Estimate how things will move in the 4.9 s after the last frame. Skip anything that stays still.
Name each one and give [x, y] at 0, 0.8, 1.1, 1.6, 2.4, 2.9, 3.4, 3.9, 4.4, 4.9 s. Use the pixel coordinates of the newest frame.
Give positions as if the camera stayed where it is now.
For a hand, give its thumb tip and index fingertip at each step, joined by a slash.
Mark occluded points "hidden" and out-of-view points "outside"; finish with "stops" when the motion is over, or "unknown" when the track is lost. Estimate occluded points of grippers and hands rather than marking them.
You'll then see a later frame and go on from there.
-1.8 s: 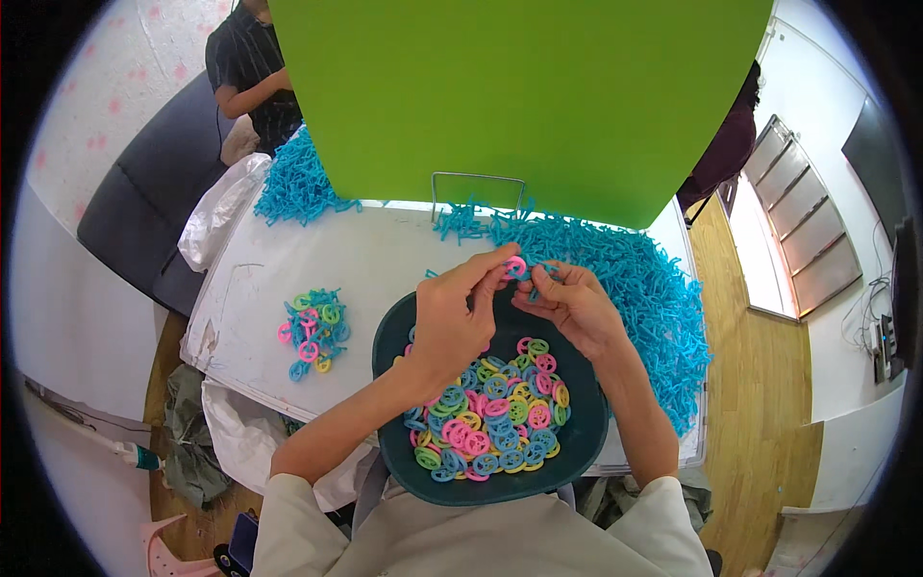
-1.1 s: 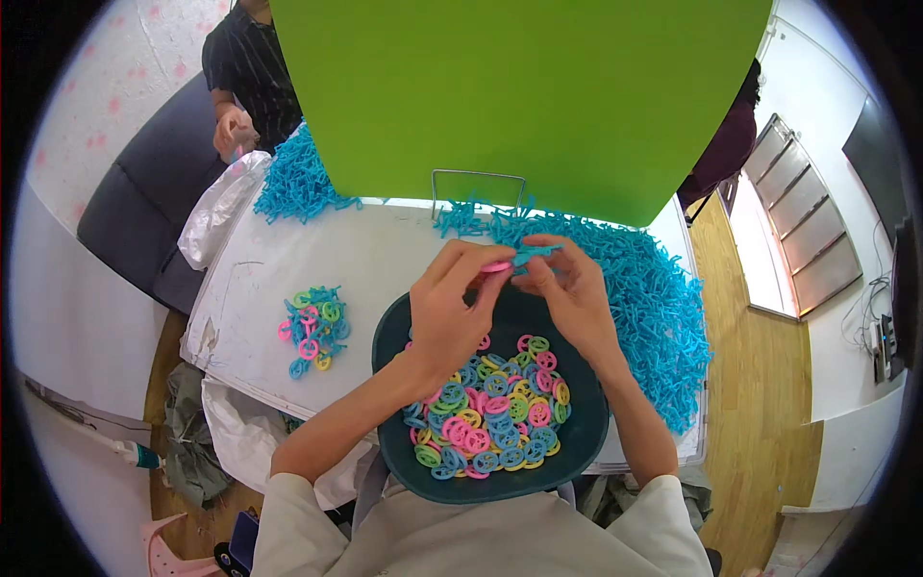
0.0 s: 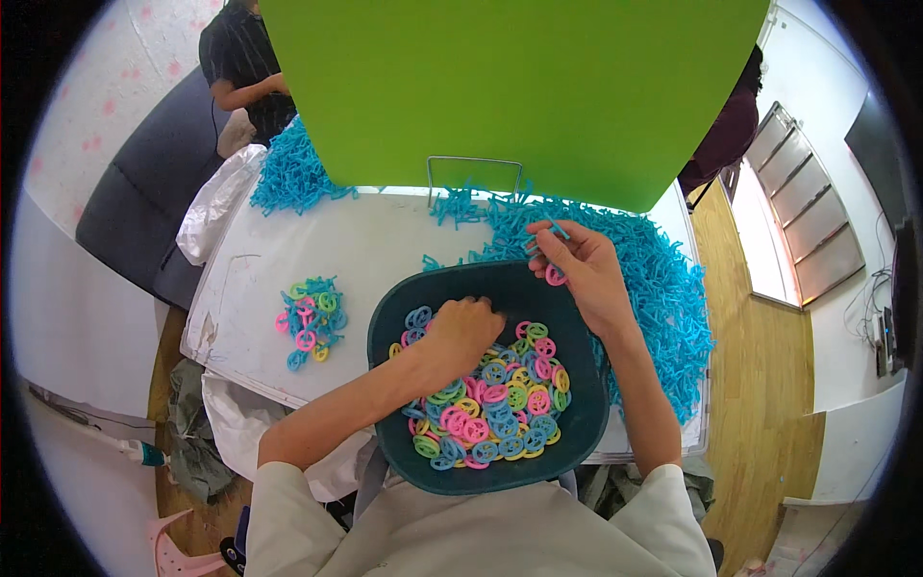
pink plastic wheel: [555, 274] [555, 276] [555, 277] [522, 307] [522, 292] [523, 283] [518, 291] [516, 300] [494, 286] [376, 287]
blue plastic toy frame: [545, 242] [535, 251] [531, 258] [529, 261] [530, 258] [524, 257] [524, 258] [526, 266] [505, 252] [395, 255]
pink plastic wheel: hidden [494, 254] [492, 258] [501, 254] [507, 244] [496, 250] [499, 248] [504, 253] [482, 239] [384, 225]
left hand: [474, 336]/[486, 326] [494, 248]/[490, 248] [493, 254]/[488, 254] [499, 252]/[496, 250] [499, 240]/[507, 225] [488, 235]/[496, 223] [490, 240]/[500, 232] [498, 248]/[505, 236] [474, 231]/[486, 225] [371, 224]/[383, 213]
right hand: [540, 233]/[525, 230] [516, 258]/[513, 253] [512, 265]/[513, 250] [506, 266]/[507, 236] [525, 250]/[525, 246] [521, 252]/[523, 240] [516, 258]/[519, 249] [519, 257]/[521, 252] [515, 259]/[513, 227] [569, 246]/[561, 216]

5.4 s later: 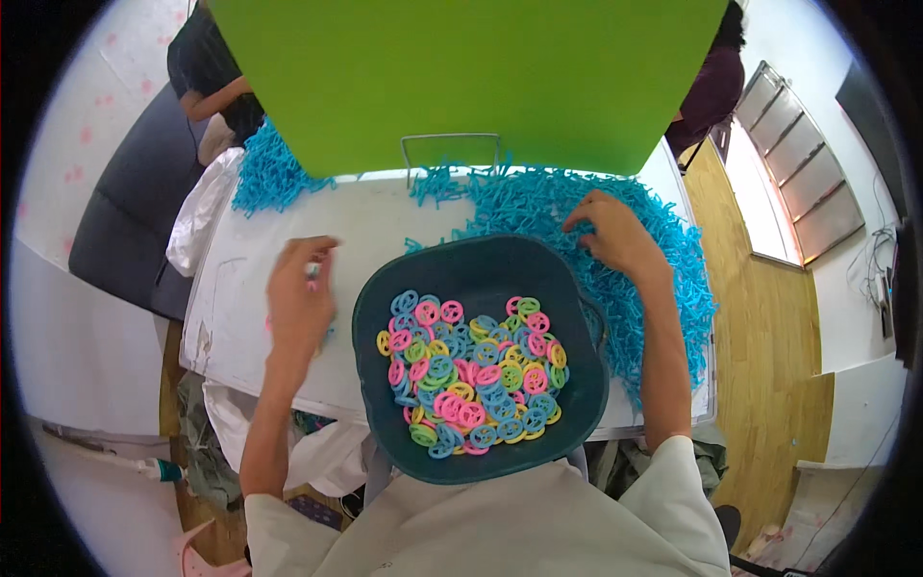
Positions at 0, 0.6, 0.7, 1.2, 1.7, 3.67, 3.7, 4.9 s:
pink plastic wheel: hidden [480, 263] [485, 231] [478, 224] [474, 226] [486, 230] stops
blue plastic toy frame: hidden [549, 213] [540, 214] [518, 219] [513, 225] [508, 244] [508, 244] [500, 220]
left hand: [326, 262]/[331, 249] [484, 268]/[478, 255] [489, 234]/[482, 231] [477, 218]/[475, 217] [473, 220]/[475, 213] [474, 225]/[484, 207] [474, 226]/[484, 208] [474, 230]/[481, 215]
right hand: [583, 240]/[574, 228] [548, 194]/[548, 191] [534, 204]/[534, 200] [499, 235]/[500, 215] [494, 236]/[499, 220] [493, 235]/[497, 228] [493, 236]/[497, 230] [512, 225]/[504, 214]

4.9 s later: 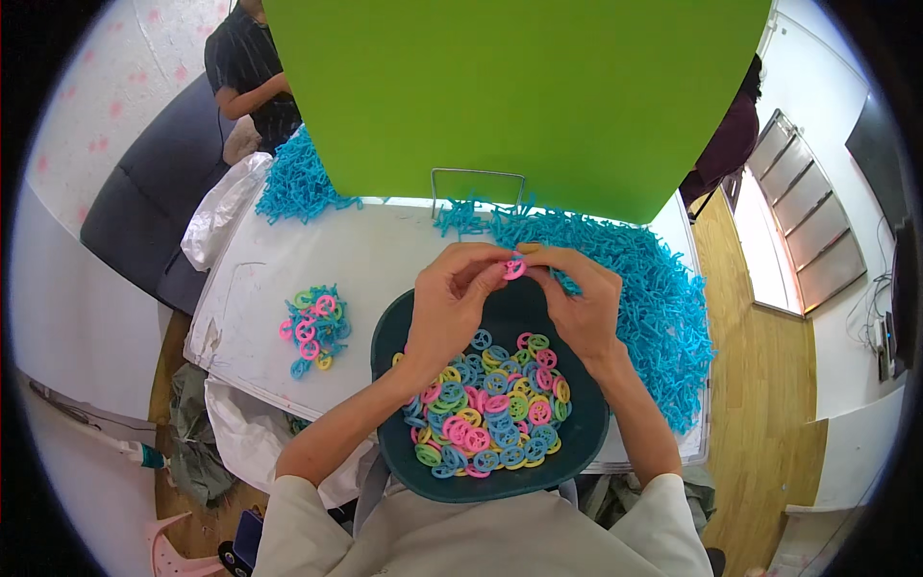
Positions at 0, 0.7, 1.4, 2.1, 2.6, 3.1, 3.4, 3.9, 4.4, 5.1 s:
pink plastic wheel: [513, 268] [497, 282] [502, 270] hidden hidden hidden [531, 287] [533, 297] [533, 302] [415, 297]
blue plastic toy frame: [524, 260] [506, 274] [520, 271] [534, 268] [513, 273] [516, 277] [520, 266] [532, 270] [533, 275] [526, 267]
pink plastic wheel: hidden hidden hidden [463, 255] [483, 267] [487, 268] [497, 264] [511, 258] [516, 268] [498, 265]
left hand: [499, 267]/[506, 253] [493, 267]/[499, 265] [502, 288]/[501, 278] [464, 258]/[458, 251] [483, 257]/[483, 260] [483, 261]/[482, 263] [490, 259]/[499, 256] [500, 258]/[512, 240] [504, 267]/[513, 243] [494, 267]/[502, 244]
right hand: [534, 266]/[528, 254] [530, 285]/[515, 271] [523, 278]/[514, 251] [529, 275]/[527, 255] [531, 275]/[519, 262] [530, 283]/[517, 268] [522, 276]/[519, 259] [526, 268]/[525, 258] [525, 270]/[521, 264] [522, 279]/[523, 259]

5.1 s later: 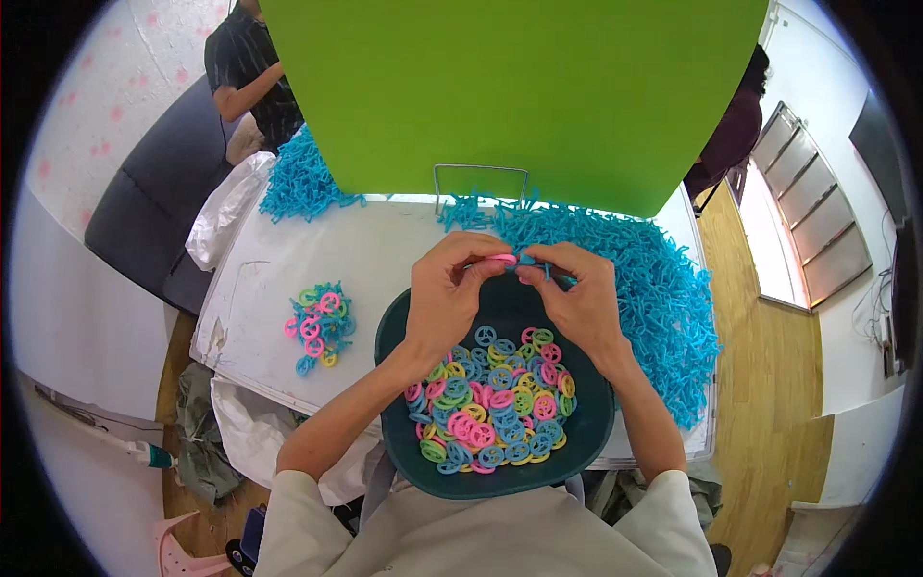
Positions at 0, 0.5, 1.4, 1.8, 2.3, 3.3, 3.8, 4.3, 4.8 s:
pink plastic wheel: [419, 293] [351, 290] hidden hidden hidden hidden hidden hidden hidden
blue plastic toy frame: [529, 261] [350, 267] hidden hidden hidden hidden hidden hidden hidden
pink plastic wheel: [502, 260] [323, 254] hidden hidden hidden hidden hidden hidden hidden
blue plastic wheel: hidden hidden hidden hidden [501, 260] [512, 264] [517, 260] stops
blue plastic toy frame: hidden hidden hidden hidden [531, 242] [541, 256] [543, 263] [547, 274] [552, 256]
left hand: [498, 262]/[505, 239] [334, 255]/[340, 244] [498, 348]/[506, 332] [502, 343]/[520, 326] [510, 254]/[509, 250] [505, 261]/[522, 253] [503, 258]/[509, 248] [512, 259]/[516, 243] [505, 255]/[506, 249]
right hand: [526, 273]/[527, 254] [614, 241]/[604, 214] [574, 239]/[573, 225] [592, 213]/[582, 207] [553, 238]/[545, 226] [520, 264]/[528, 264] [532, 260]/[527, 261] [541, 255]/[526, 265] [538, 250]/[535, 252]

